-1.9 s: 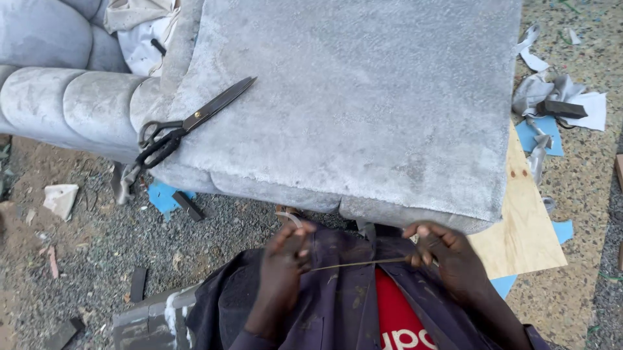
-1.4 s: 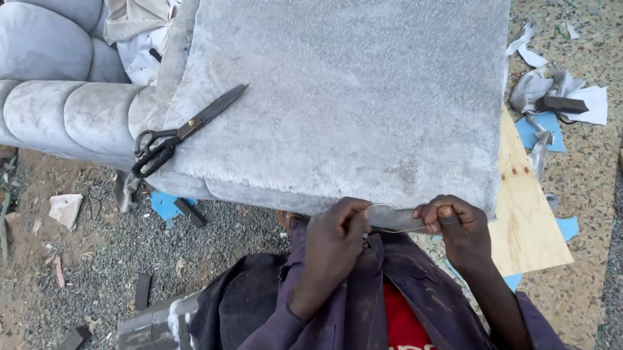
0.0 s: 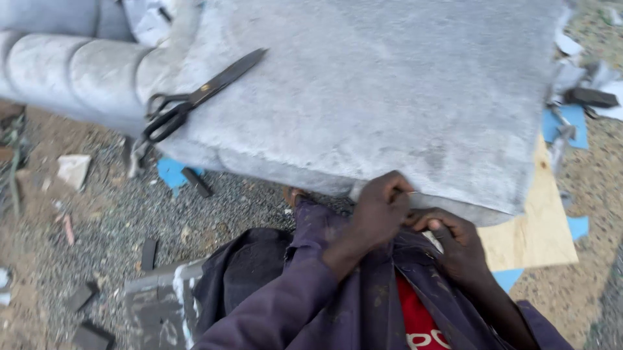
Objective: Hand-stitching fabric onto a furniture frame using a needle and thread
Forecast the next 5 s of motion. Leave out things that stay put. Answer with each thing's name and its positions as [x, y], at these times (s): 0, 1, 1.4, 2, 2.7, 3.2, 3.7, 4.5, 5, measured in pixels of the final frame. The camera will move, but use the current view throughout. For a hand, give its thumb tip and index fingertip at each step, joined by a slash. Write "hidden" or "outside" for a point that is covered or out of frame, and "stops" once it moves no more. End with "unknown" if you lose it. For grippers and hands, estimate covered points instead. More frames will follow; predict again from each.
curved metal needle: [415, 192] [416, 195] [416, 195] [406, 192] [425, 191] [446, 187] [422, 197] [471, 208] hidden
tan sewing thread: hidden hidden hidden [402, 228] hidden hidden hidden [428, 212] [401, 253]
left hand: [405, 190]/[412, 188] [401, 203]/[398, 205] [412, 198]/[410, 208] [394, 198]/[392, 205] [399, 195]/[394, 199] [423, 192]/[419, 200] [411, 196]/[411, 190] [412, 208]/[410, 219] [339, 225]/[349, 217]
right hand: [428, 219]/[415, 228] [419, 223]/[402, 223] [418, 218]/[408, 227] [414, 265]/[387, 246] [446, 195]/[452, 183] [468, 180]/[453, 185] [426, 197]/[434, 218] [458, 225]/[431, 225] [449, 221]/[433, 218]

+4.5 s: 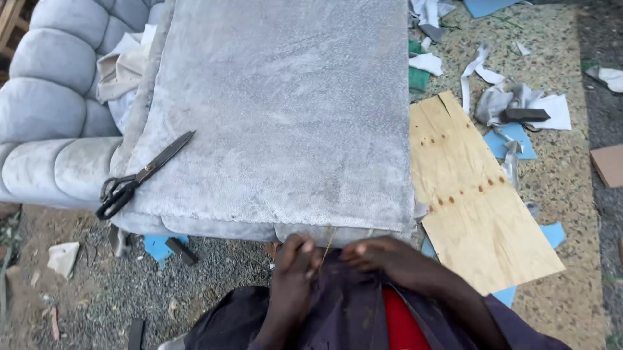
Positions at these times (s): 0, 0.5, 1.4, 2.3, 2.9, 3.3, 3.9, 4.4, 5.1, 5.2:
curved metal needle: [368, 235] hidden hidden hidden [328, 223] [321, 227] [322, 224] [325, 224] stops
tan sewing thread: [328, 245] [324, 287] [341, 244] [343, 250] [343, 246] [342, 244] [340, 247] [341, 245] [315, 263] [320, 266]
left hand: [314, 243]/[313, 253] [259, 270]/[273, 262] [310, 235]/[313, 237] [312, 232]/[313, 239] [321, 221]/[330, 222] [316, 233]/[321, 233] [318, 224]/[325, 222] [311, 223]/[316, 225] [317, 222]/[311, 233] [316, 221]/[311, 231]
right hand: [356, 252]/[342, 256] [357, 250]/[346, 250] [345, 259]/[336, 259] [348, 256]/[343, 260] [343, 255]/[339, 254] [346, 256]/[340, 259] [343, 256]/[334, 255] [343, 256]/[336, 255] [313, 297]/[315, 291] [313, 301]/[314, 289]

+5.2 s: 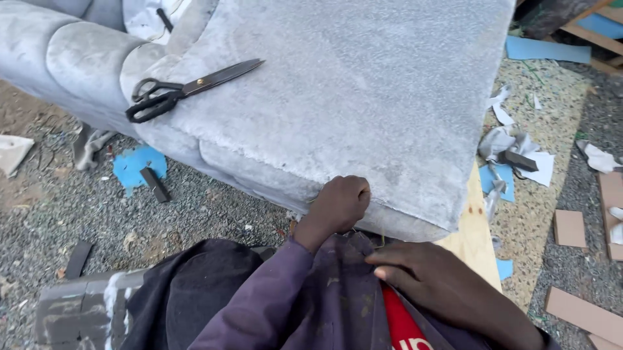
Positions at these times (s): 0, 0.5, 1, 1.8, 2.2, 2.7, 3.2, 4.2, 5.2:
curved metal needle: [378, 200] [390, 210] [398, 231] hidden hidden hidden [374, 215] hidden hidden
tan sewing thread: [384, 239] hidden hidden [369, 248] [379, 245] [382, 245] [385, 250] hidden hidden
left hand: [363, 194]/[356, 203] [385, 204]/[376, 197] [376, 238]/[392, 227] [362, 206]/[365, 212] [363, 209]/[369, 208] [373, 209]/[380, 214] [368, 219]/[371, 220] [371, 211]/[368, 207] [429, 228]/[438, 226]
right hand: [375, 271]/[364, 260] [395, 213]/[403, 231] [412, 231]/[394, 254] [378, 239]/[367, 241] [380, 241]/[368, 239] [374, 238]/[382, 262] [381, 245]/[385, 264] [388, 287]/[367, 282] [440, 231]/[443, 260]

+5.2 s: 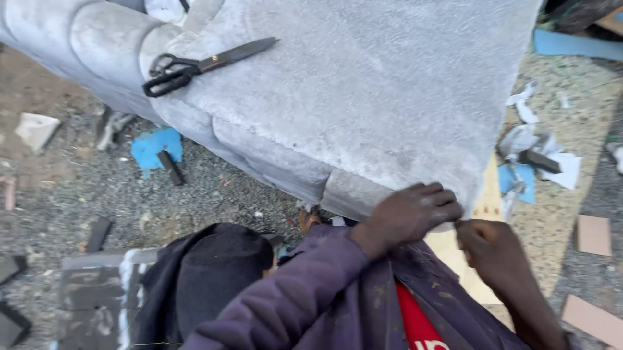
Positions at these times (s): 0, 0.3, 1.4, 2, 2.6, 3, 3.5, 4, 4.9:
tan sewing thread: hidden hidden [403, 227] [394, 223] [377, 211] [412, 200] [408, 210] [413, 217] [392, 236]
left hand: [445, 216]/[455, 214] [345, 213]/[347, 221] [381, 202]/[383, 205] [387, 193]/[393, 198] [384, 184]/[393, 193] [379, 194]/[382, 190] [381, 195]/[380, 195] [382, 197]/[385, 201] [390, 198]/[396, 199]
right hand: [456, 220]/[457, 250] [402, 228]/[383, 212] [405, 244]/[392, 248] [391, 237]/[381, 243] [414, 213]/[415, 213] [408, 203]/[424, 200] [403, 222]/[402, 221] [409, 220]/[406, 218] [404, 243]/[394, 244]

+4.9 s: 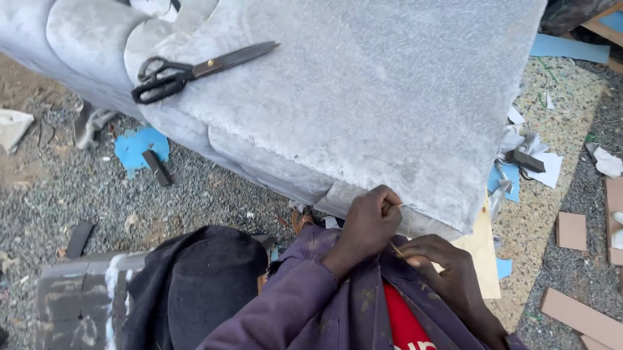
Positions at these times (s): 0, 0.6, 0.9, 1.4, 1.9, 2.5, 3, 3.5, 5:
curved metal needle: [404, 205] [400, 206] [399, 205] [401, 206] [418, 211] [412, 206] [408, 203] [445, 233] hidden
tan sewing thread: [396, 249] [417, 212] [417, 212] [419, 213] [406, 220] [392, 228] [406, 220] hidden [397, 241]
left hand: [393, 209]/[398, 210] [389, 211]/[394, 207] [387, 212]/[394, 208] [387, 210]/[397, 209] [405, 201]/[408, 199] [389, 200]/[387, 202] [397, 200]/[392, 202] [436, 230]/[442, 223] [391, 210]/[397, 210]
right hand: [409, 257]/[398, 256] [425, 216]/[428, 208] [427, 214]/[429, 209] [428, 217]/[429, 212] [440, 197]/[427, 208] [422, 309]/[400, 293] [413, 206]/[427, 230] [443, 242]/[445, 271] [407, 232]/[401, 226]

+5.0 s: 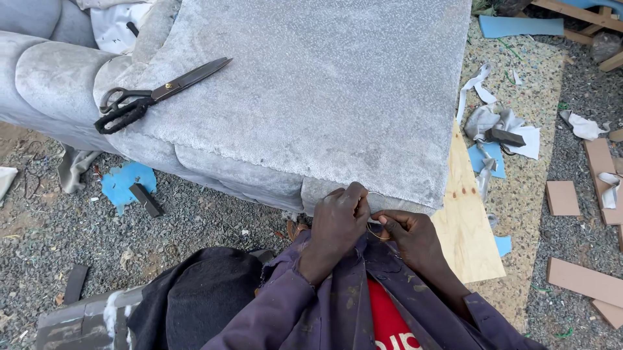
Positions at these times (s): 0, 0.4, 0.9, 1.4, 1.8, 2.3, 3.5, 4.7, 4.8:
curved metal needle: hidden [371, 193] [381, 197] [374, 196] [400, 202] [395, 198] hidden [371, 189] [374, 191]
tan sewing thread: [375, 228] [376, 232] [383, 229] hidden hidden hidden [353, 238] [393, 225] [387, 224]
left hand: [359, 197]/[364, 196] [360, 199]/[368, 196] [378, 201]/[380, 198] [360, 208]/[359, 222] [382, 198]/[377, 200] [380, 193]/[377, 188] [322, 207]/[330, 216] [366, 192]/[367, 189] [366, 196]/[368, 195]
right hand: [382, 218]/[378, 213] [382, 218]/[377, 213] [379, 220]/[371, 215] [392, 230]/[390, 222] [406, 189]/[410, 204] [404, 203]/[420, 225] [415, 208]/[407, 213] [412, 232]/[396, 244] [400, 234]/[383, 244]

